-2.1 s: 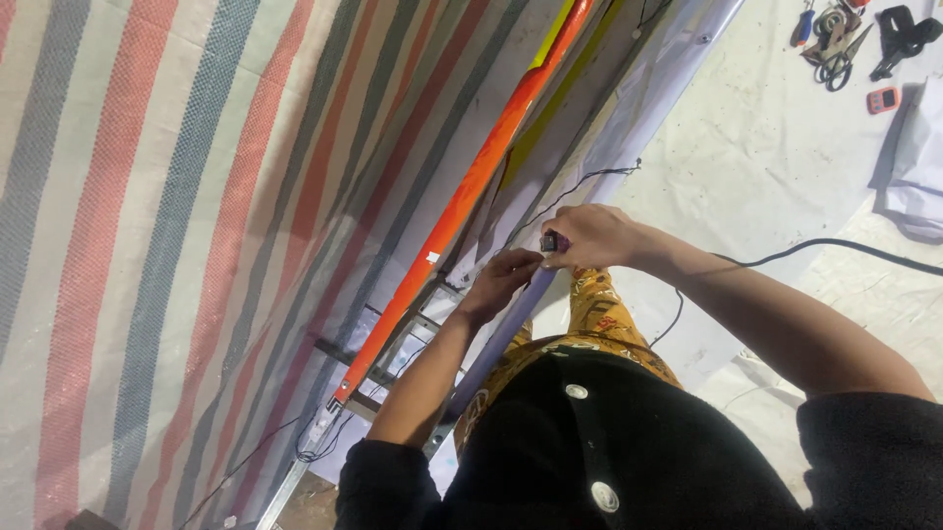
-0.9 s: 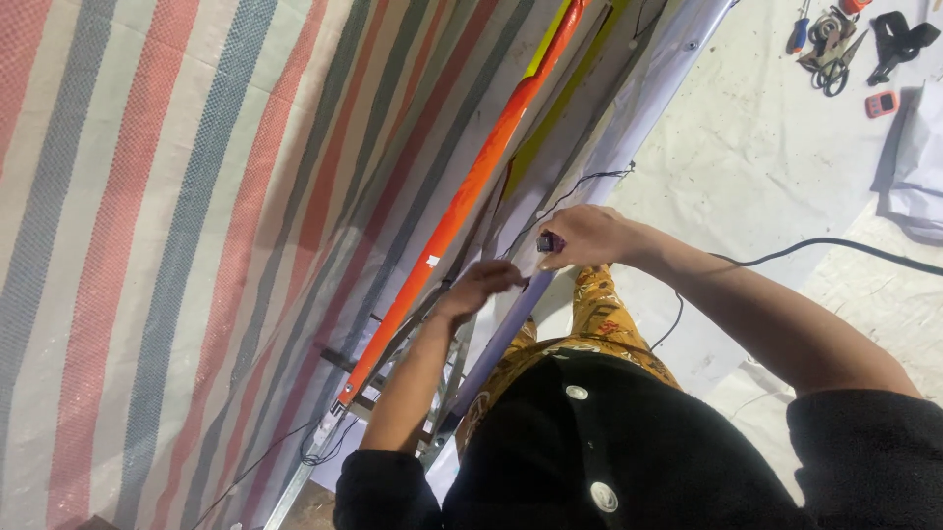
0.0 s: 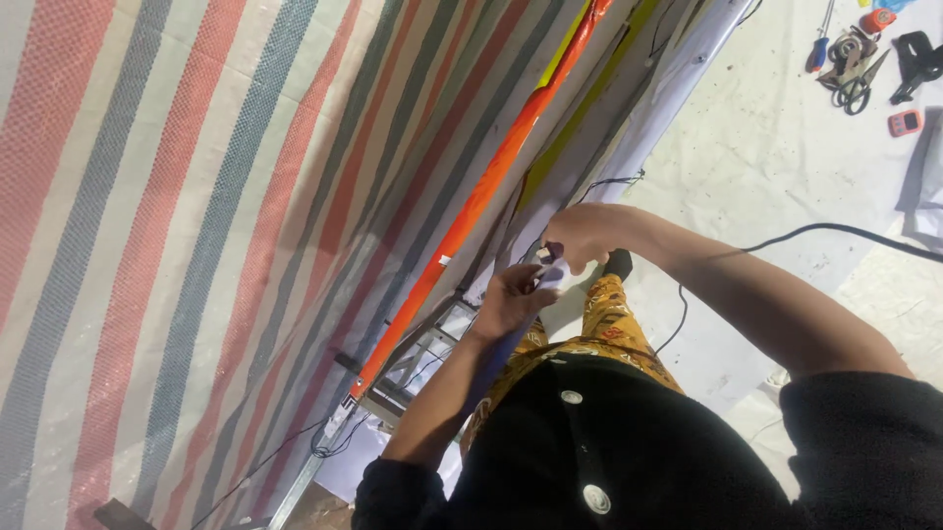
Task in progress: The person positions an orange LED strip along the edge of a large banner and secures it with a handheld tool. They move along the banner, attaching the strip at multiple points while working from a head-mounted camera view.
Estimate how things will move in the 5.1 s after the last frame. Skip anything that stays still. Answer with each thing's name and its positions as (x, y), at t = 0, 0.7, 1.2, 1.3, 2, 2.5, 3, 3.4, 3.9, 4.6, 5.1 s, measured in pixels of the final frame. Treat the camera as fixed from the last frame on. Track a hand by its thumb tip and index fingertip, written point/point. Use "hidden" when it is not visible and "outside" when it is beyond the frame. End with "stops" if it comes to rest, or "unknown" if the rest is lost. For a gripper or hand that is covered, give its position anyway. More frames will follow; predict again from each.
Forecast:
purple lighter: (550, 253) (543, 254) (544, 263) (543, 261) (546, 265) (528, 299) (523, 344) (512, 330) (506, 329) (501, 348) (499, 343)
left hand: (570, 297)/(559, 284) (553, 319)/(533, 298) (552, 316)/(530, 310) (553, 319)/(533, 305) (535, 345)/(514, 346) (481, 338)/(476, 339) (489, 388)/(474, 361) (493, 381)/(477, 363) (488, 369)/(476, 363) (486, 421)/(486, 414) (483, 383)/(488, 391)
right hand: (575, 269)/(557, 247) (577, 268)/(559, 261) (578, 269)/(547, 261) (579, 269)/(546, 259) (583, 269)/(545, 259) (540, 304)/(531, 299) (521, 345)/(502, 331) (514, 351)/(508, 329) (510, 351)/(500, 329) (496, 362)/(489, 340) (495, 360)/(486, 339)

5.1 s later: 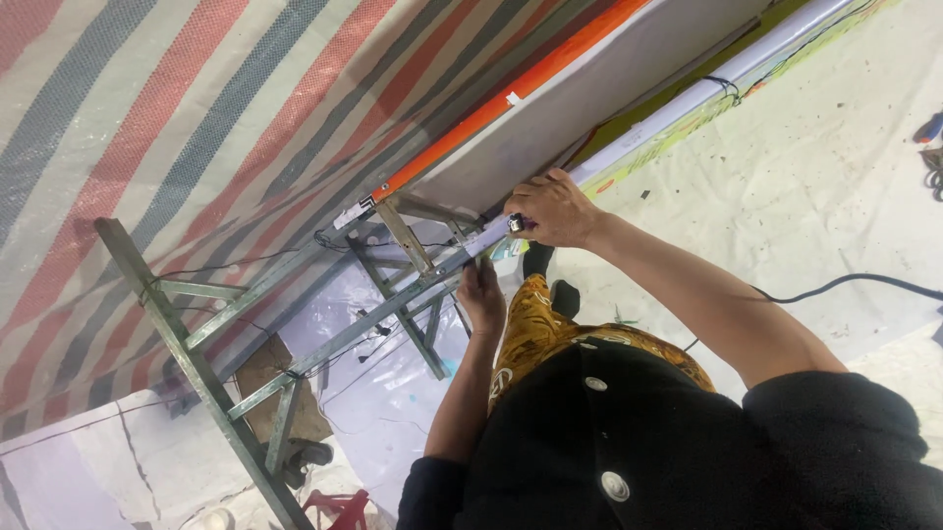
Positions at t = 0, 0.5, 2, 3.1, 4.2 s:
purple lighter: (520, 222) (496, 246) (488, 233) (541, 205) (480, 172)
left hand: (486, 263)/(487, 274) (482, 263)/(482, 273) (474, 247)/(469, 244) (414, 225)/(410, 213) (357, 223)/(355, 209)
right hand: (509, 237)/(509, 214) (496, 249)/(488, 240) (496, 241)/(490, 227) (531, 220)/(537, 196) (475, 184)/(458, 147)

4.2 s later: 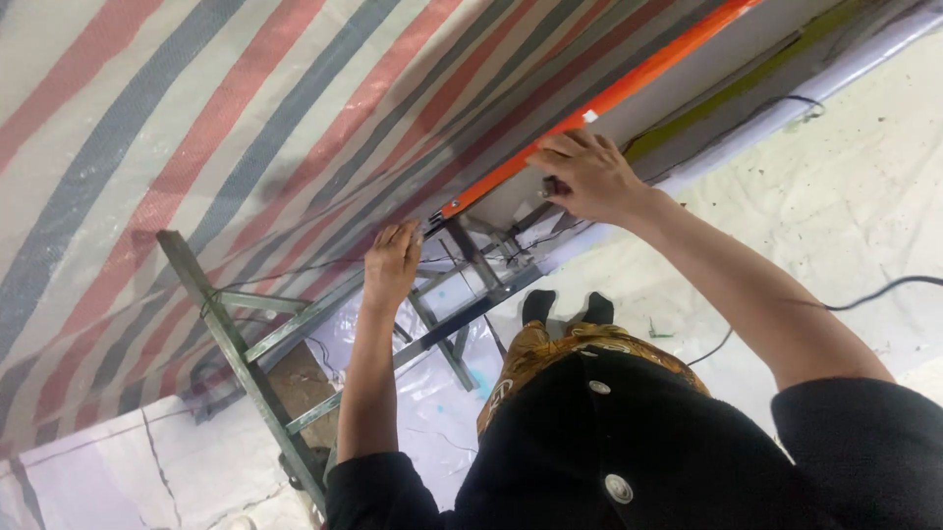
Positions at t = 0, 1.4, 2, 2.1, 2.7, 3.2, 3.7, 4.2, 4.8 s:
purple lighter: (553, 187) (420, 237) (418, 239) (417, 239) (425, 218) (432, 217) (446, 222) (421, 226) (445, 224)
left hand: (419, 237)/(417, 222) (412, 241)/(413, 228) (408, 240)/(411, 225) (407, 241)/(411, 227) (406, 244)/(405, 244) (402, 244)/(406, 245) (405, 246)/(408, 239) (411, 247)/(414, 236) (410, 248)/(409, 251)
right hand: (546, 199)/(531, 162) (428, 224)/(422, 229) (425, 230)/(409, 229) (423, 232)/(405, 228) (428, 224)/(416, 214) (426, 233)/(419, 219) (429, 250)/(426, 234) (407, 246)/(410, 237) (434, 245)/(430, 230)

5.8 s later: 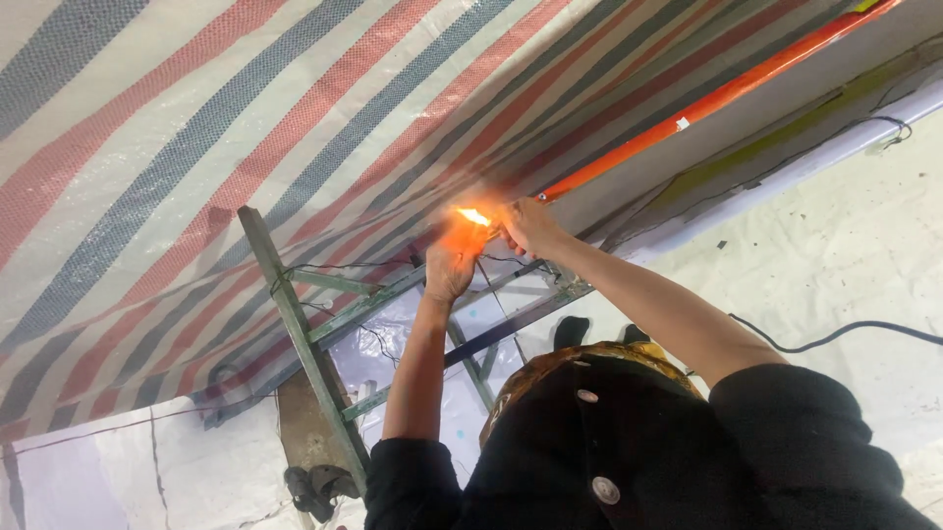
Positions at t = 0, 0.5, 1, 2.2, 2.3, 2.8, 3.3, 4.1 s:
purple lighter: (498, 225) (491, 225) (491, 225) (542, 235) (535, 250) (535, 240) (514, 234) (508, 216)
translucent white glue stick: (474, 231) (476, 228) (476, 230) (526, 229) (520, 231) (516, 245) hidden hidden
right hand: (497, 219)/(500, 236) (490, 216)/(500, 238) (490, 216)/(501, 238) (535, 252)/(523, 226) (537, 258)/(521, 237) (528, 266)/(516, 261) (513, 248)/(529, 255) (511, 246)/(511, 242)

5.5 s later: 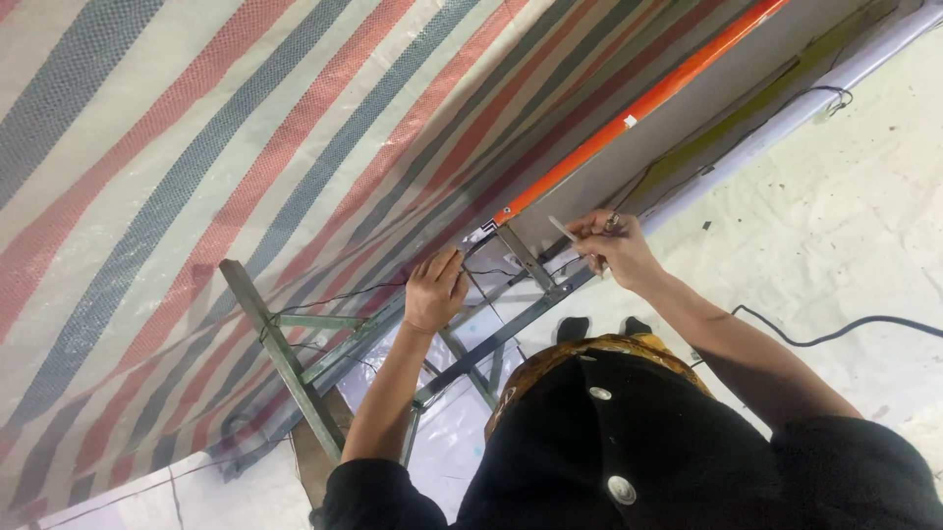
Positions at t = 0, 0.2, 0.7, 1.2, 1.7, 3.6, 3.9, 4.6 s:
purple lighter: (613, 225) (611, 227) (599, 237) (596, 237) (596, 231) (596, 227) (597, 229) (766, 248)
translucent white glue stick: (566, 233) (564, 234) (559, 237) (558, 237) (556, 233) (559, 233) (559, 232) (720, 229)
right hand: (574, 246)/(571, 231) (572, 249)/(568, 233) (568, 256)/(564, 237) (566, 256)/(563, 237) (566, 253)/(562, 236) (567, 251)/(562, 231) (566, 252)/(564, 230) (713, 254)/(723, 211)

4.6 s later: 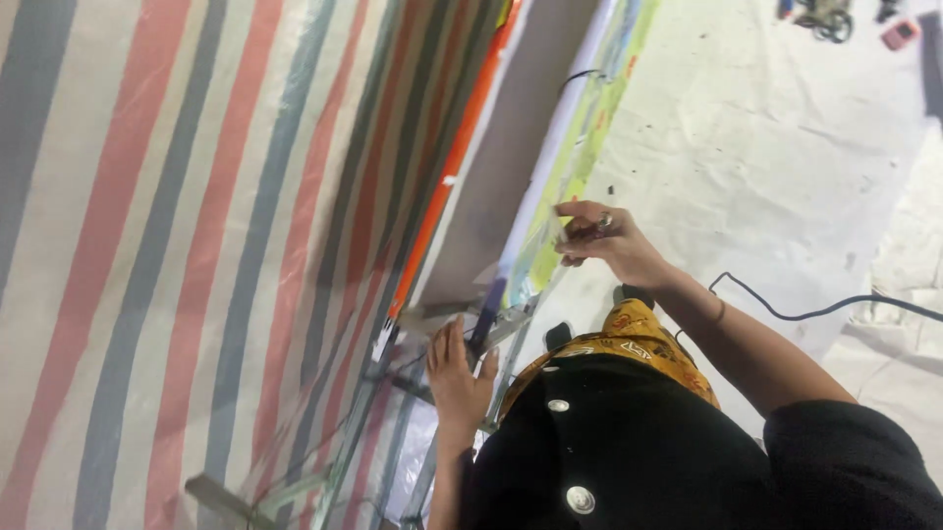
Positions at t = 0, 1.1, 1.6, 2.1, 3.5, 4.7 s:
purple lighter: (601, 224) outside outside outside hidden (787, 16)
translucent white glue stick: (560, 228) hidden outside outside hidden hidden
left hand: (494, 348)/(460, 317) (559, 184)/(488, 194) (651, 18)/(573, 17) outside (835, 48)/(806, 39) (807, 22)/(778, 30)
right hand: (566, 251)/(553, 212) outside outside outside (829, 2)/(837, 11) outside

